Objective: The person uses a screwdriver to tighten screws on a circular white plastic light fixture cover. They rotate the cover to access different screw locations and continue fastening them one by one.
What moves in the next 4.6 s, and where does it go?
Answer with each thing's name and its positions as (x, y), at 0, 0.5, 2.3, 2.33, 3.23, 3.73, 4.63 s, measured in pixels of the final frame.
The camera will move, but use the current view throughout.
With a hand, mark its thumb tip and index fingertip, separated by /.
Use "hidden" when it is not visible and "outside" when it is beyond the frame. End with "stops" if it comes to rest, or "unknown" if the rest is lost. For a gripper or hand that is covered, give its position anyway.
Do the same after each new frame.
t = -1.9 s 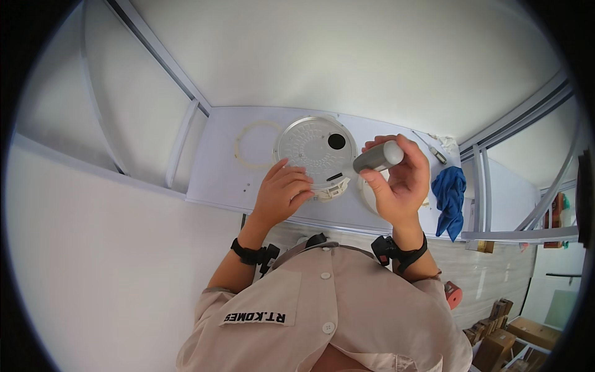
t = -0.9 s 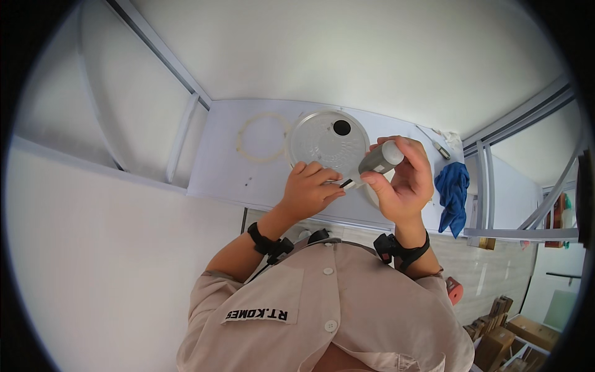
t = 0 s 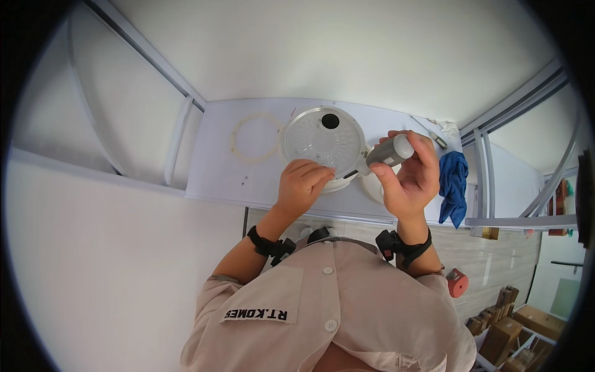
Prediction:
grey-handled screwdriver: (377, 158) (379, 158) (389, 159) (389, 158) (379, 164) (377, 164) (364, 160)
right hand: (365, 169)/(404, 131) (362, 172)/(401, 133) (375, 163)/(415, 135) (376, 162)/(415, 135) (365, 177)/(404, 142) (366, 176)/(399, 139) (359, 169)/(368, 128)

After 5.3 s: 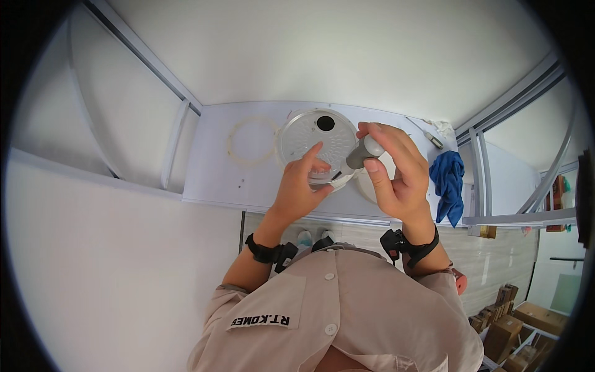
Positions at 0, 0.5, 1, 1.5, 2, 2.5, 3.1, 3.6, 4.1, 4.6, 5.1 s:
grey-handled screwdriver: (358, 157) (356, 153) (353, 149) (353, 146) (352, 150) (345, 157) (353, 160) (356, 162) (352, 156) (341, 168) (341, 168)
left hand: (330, 188)/(324, 145) (315, 178)/(310, 152) (326, 199)/(332, 187) (324, 185)/(328, 179) (329, 182)/(329, 171) (331, 183)/(329, 174) (331, 182)/(331, 171) (330, 181)/(331, 172) (329, 181)/(330, 174) (330, 183)/(329, 176) (329, 183)/(327, 178)
right hand: (360, 163)/(365, 126) (354, 158)/(363, 125) (349, 152)/(357, 121) (349, 148)/(357, 116) (344, 155)/(355, 121) (339, 164)/(335, 129) (346, 172)/(351, 126) (348, 167)/(351, 134) (342, 168)/(354, 125) (339, 180)/(338, 138) (337, 183)/(334, 152)

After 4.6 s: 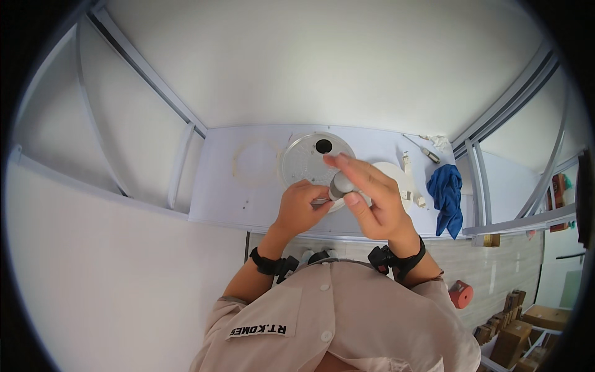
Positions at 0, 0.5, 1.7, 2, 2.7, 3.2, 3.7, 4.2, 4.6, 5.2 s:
grey-handled screwdriver: (337, 189) (337, 188) (348, 186) (345, 185) (348, 181) (360, 174) (359, 175) (359, 173) (359, 181) (362, 181)
left hand: (330, 203)/(329, 196) (329, 203)/(327, 198) (331, 203)/(330, 194) (330, 204)/(329, 194) (332, 203)/(330, 192) (291, 177)/(290, 168) (316, 179)/(315, 177) (299, 195)/(296, 195) (302, 204)/(297, 204) (328, 210)/(326, 206)
right hand: (335, 199)/(332, 162) (334, 203)/(329, 174) (339, 196)/(345, 165) (340, 196)/(340, 162) (345, 187)/(350, 157) (364, 177)/(370, 141) (360, 181)/(366, 145) (360, 180)/(367, 145) (361, 184)/(364, 149) (365, 184)/(371, 150)

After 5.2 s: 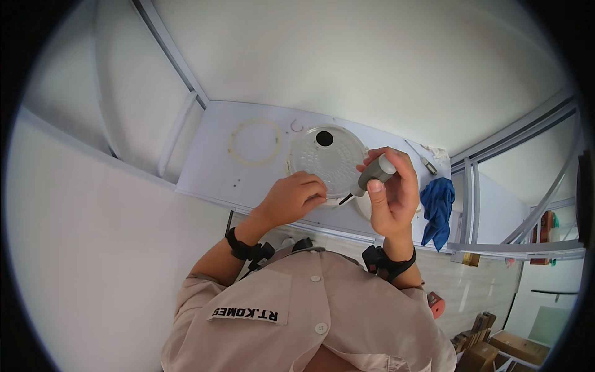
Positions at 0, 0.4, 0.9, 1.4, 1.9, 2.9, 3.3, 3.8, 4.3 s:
left hand: (322, 201)/(320, 197) (324, 196)/(324, 193) (321, 196)/(326, 189) (319, 196)/(328, 191) (321, 197)/(329, 193) (324, 197)/(327, 188) stops
right hand: (369, 182)/(382, 149) (376, 185)/(391, 154) (372, 185)/(386, 152) (369, 188)/(384, 153) (372, 186)/(386, 156) (365, 186)/(388, 155) (370, 185)/(396, 157) (362, 191)/(384, 160) (362, 190)/(382, 159)

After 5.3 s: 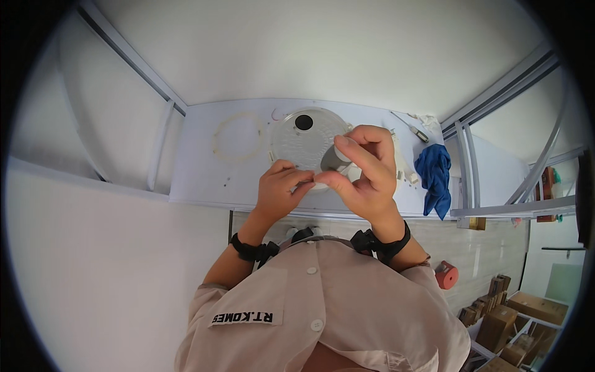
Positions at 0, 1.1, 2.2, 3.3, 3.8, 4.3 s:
right hand: (324, 169)/(332, 136) (313, 177)/(315, 143) (322, 169)/(332, 130) (316, 190)/(326, 136) (320, 183)/(327, 141) (317, 175)/(318, 148)

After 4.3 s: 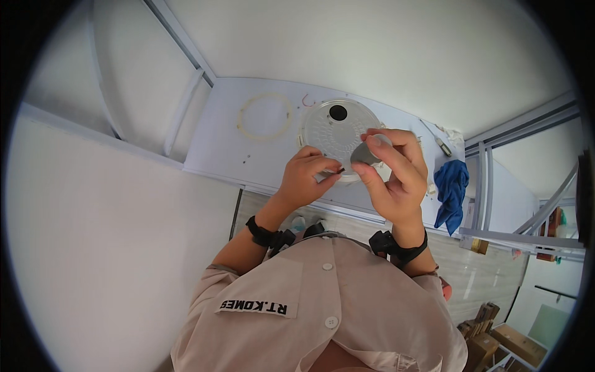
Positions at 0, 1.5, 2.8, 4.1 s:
grey-handled screwdriver: (362, 156) (399, 148) (403, 147) (399, 153)
left hand: (337, 175)/(338, 166) (324, 151)/(323, 147) (322, 175)/(320, 173) (333, 169)/(334, 165)
right hand: (352, 167)/(360, 139) (395, 157)/(438, 123) (401, 156)/(442, 124) (397, 160)/(436, 130)

